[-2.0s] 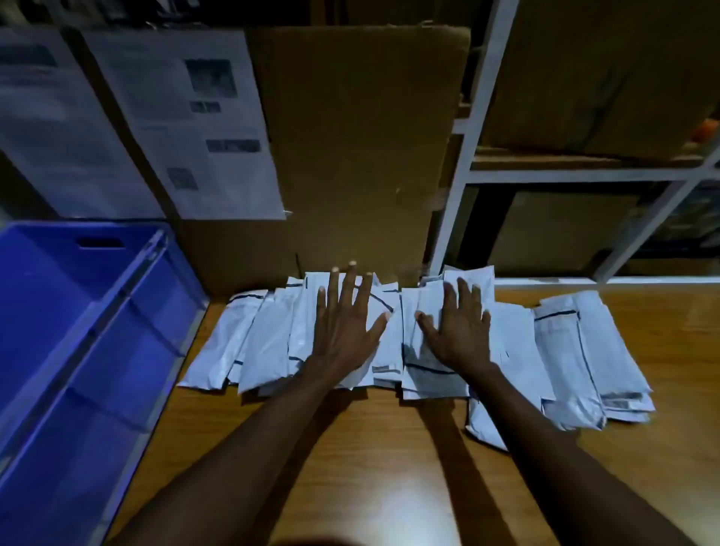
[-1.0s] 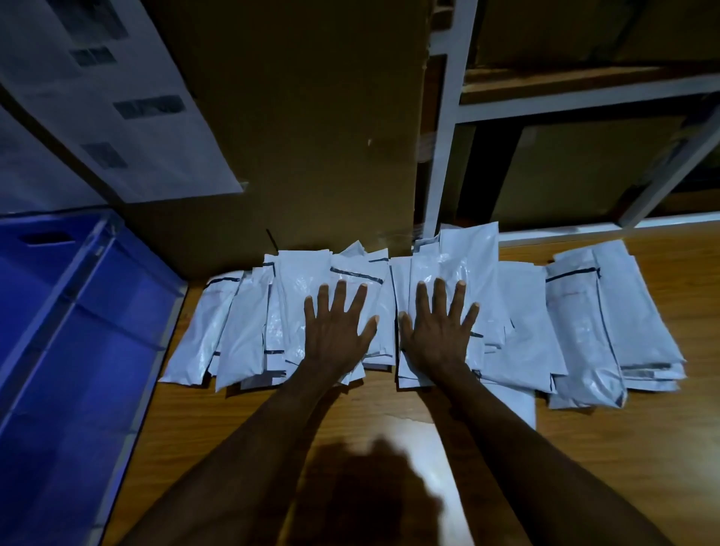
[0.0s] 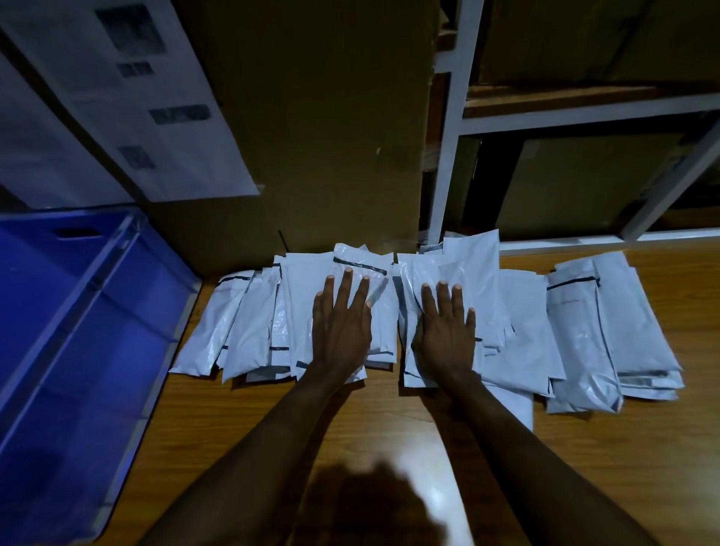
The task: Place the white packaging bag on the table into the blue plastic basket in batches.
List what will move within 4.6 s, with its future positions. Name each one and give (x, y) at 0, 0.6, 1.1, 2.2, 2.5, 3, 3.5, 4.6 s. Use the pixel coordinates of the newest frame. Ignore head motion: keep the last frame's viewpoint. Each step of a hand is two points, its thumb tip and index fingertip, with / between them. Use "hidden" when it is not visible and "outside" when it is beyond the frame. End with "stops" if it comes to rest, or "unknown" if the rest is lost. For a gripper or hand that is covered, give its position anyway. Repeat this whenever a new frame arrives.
white mailer bag with black stripe: (347, 310) (319, 298) (141, 310) outside outside outside (49, 311) (75, 335)
white mailer bag: (440, 314) (428, 303) (284, 296) outside outside outside (80, 313) (118, 326)
left hand: (367, 308)/(361, 281) (336, 290)/(330, 261) (168, 301)/(155, 260) outside outside outside (46, 305)/(64, 289) (77, 299)/(88, 286)
right hand: (419, 319)/(430, 287) (403, 291)/(414, 260) (265, 282)/(276, 246) outside outside outside/(14, 259) (71, 312)/(91, 284) (93, 298)/(122, 278)

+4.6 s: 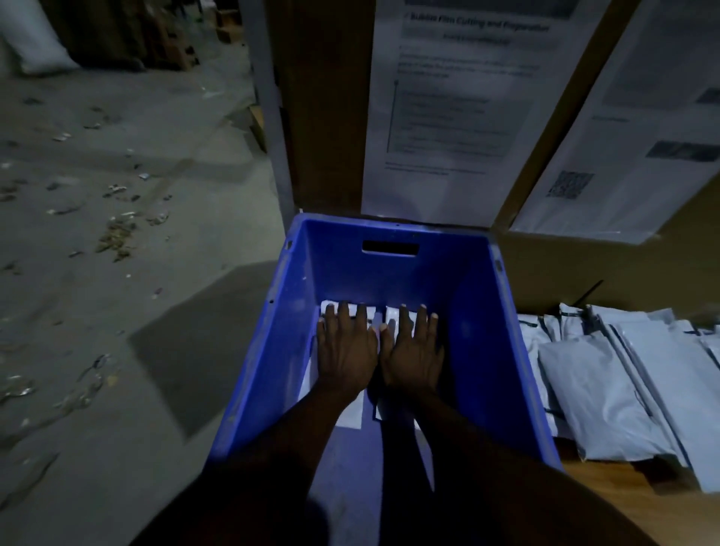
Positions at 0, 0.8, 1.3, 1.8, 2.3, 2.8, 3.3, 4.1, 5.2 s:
white mailer bag with black stripe: (341, 364) (342, 344) stops
white mailer bag: (407, 364) (455, 382) (455, 382) (455, 382) (455, 382) (455, 382) (455, 382) (455, 382) hidden
white mailer bag: (677, 400) (677, 400) (677, 400) (677, 400) (677, 400) (685, 397) outside (680, 355) (336, 337)
white mailer bag: hidden outside outside outside outside outside outside outside (414, 351)
left hand: (372, 325)/(358, 308) (648, 284)/(601, 198) outside outside (705, 389)/(662, 352) (678, 392)/(669, 362) outside/(717, 336) (689, 301)/(655, 225) (350, 337)/(353, 318)
right hand: (386, 327)/(406, 305) (719, 330)/outside outside outside outside outside outside outside (393, 367)/(410, 327)

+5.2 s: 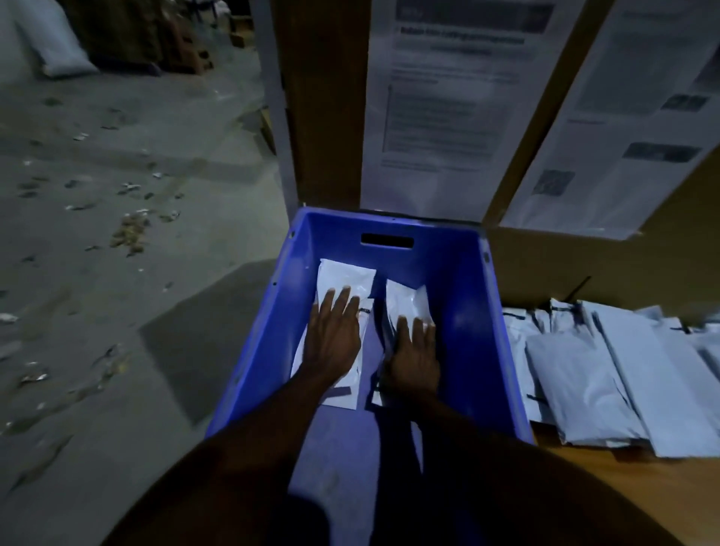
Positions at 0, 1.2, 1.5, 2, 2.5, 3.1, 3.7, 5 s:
white mailer bag: (335, 323) (342, 340) stops
white mailer bag: (407, 338) (408, 371) stops
white mailer bag: (650, 381) (650, 381) (650, 381) (650, 381) (650, 381) (650, 381) (655, 384) (681, 359)
left hand: (348, 323)/(352, 307) (372, 279)/(360, 254) (461, 247)/(432, 207) outside/(713, 326) outside/(679, 344) (663, 368)/(630, 339) (685, 386)/(646, 346) (696, 360)/(657, 330)
right hand: (389, 353)/(405, 316) (397, 288)/(418, 265) (518, 272)/(531, 227) outside outside outside outside outside

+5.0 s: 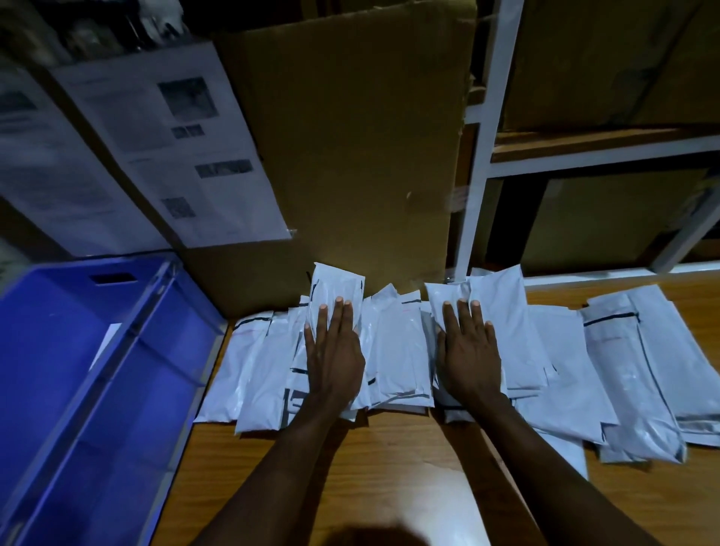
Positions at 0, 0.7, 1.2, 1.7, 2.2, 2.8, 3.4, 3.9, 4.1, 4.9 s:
white mailer bag: (334, 335) (311, 330) (107, 302) outside outside (59, 359) (99, 375) stops
white mailer bag: (461, 349) (444, 324) (279, 291) outside outside (100, 354) (139, 373) (119, 387) stops
left hand: (356, 333)/(347, 310) (325, 316)/(324, 280) (143, 297)/(131, 238) outside outside (83, 355)/(85, 326) (124, 361)/(130, 340) (82, 321)/(79, 292) outside (250, 347)/(235, 295)
right hand: (441, 330)/(448, 310) (420, 308)/(430, 283) (259, 270)/(284, 225) outside outside (102, 339)/(129, 318) (134, 368)/(172, 344) (78, 322)/(114, 294) outside/(36, 249) (303, 354)/(355, 296)

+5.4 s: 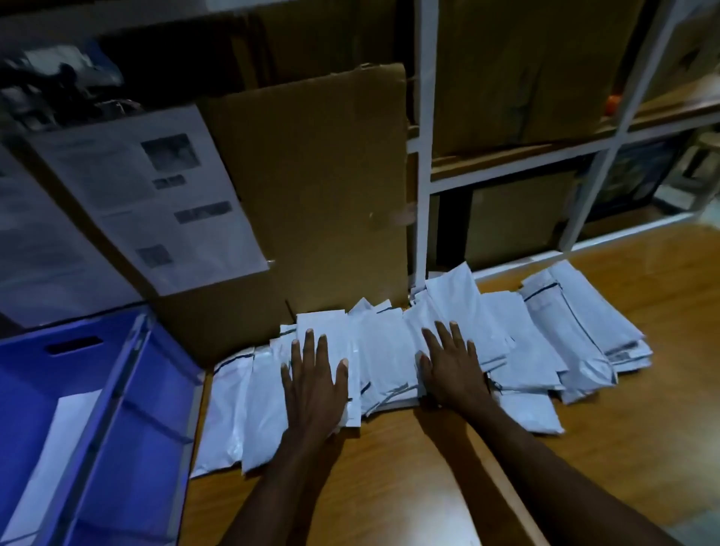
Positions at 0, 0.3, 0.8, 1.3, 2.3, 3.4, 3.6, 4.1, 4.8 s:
white mailer bag: (327, 366) (327, 366) (327, 366) (329, 375) (288, 335) outside outside outside outside
white mailer bag: (439, 351) (439, 351) (439, 351) (438, 356) (419, 276) outside outside outside outside
left hand: (342, 359)/(321, 334) (348, 358)/(331, 332) (347, 360)/(330, 341) (340, 379)/(329, 347) (298, 334)/(288, 287) outside outside outside outside/(58, 545)
right hand: (420, 352)/(426, 327) (419, 361)/(422, 342) (418, 369)/(420, 347) (423, 384)/(424, 355) (406, 285)/(406, 267) outside outside (15, 545)/(45, 512) outside

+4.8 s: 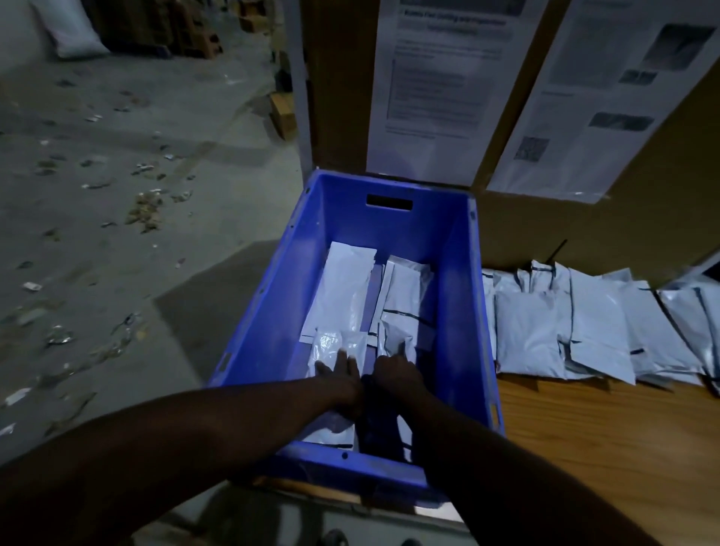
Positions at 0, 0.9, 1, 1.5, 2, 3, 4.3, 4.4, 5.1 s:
white mailer bag: (397, 377) (410, 395) (410, 395) hidden hidden hidden hidden hidden hidden
white mailer bag: (600, 326) (600, 326) (600, 326) (600, 326) (600, 326) (600, 326) (691, 296) (691, 287) (476, 233)
white mailer bag: (692, 324) (692, 324) (692, 324) (692, 324) (692, 324) (692, 324) (717, 306) (713, 297) (540, 218)
left hand: (347, 414)/(356, 356) (404, 285)/(385, 236) (429, 277)/(410, 227) (687, 343)/(665, 291) (718, 334)/(677, 296) (631, 323)/(601, 298) (689, 299)/(671, 270) (683, 293)/(674, 261) (478, 257)/(479, 180)
right hand: (372, 373)/(383, 370) (434, 295)/(472, 252) (469, 293)/(510, 248) outside outside (714, 343)/outside outside outside (550, 247)/(572, 194)

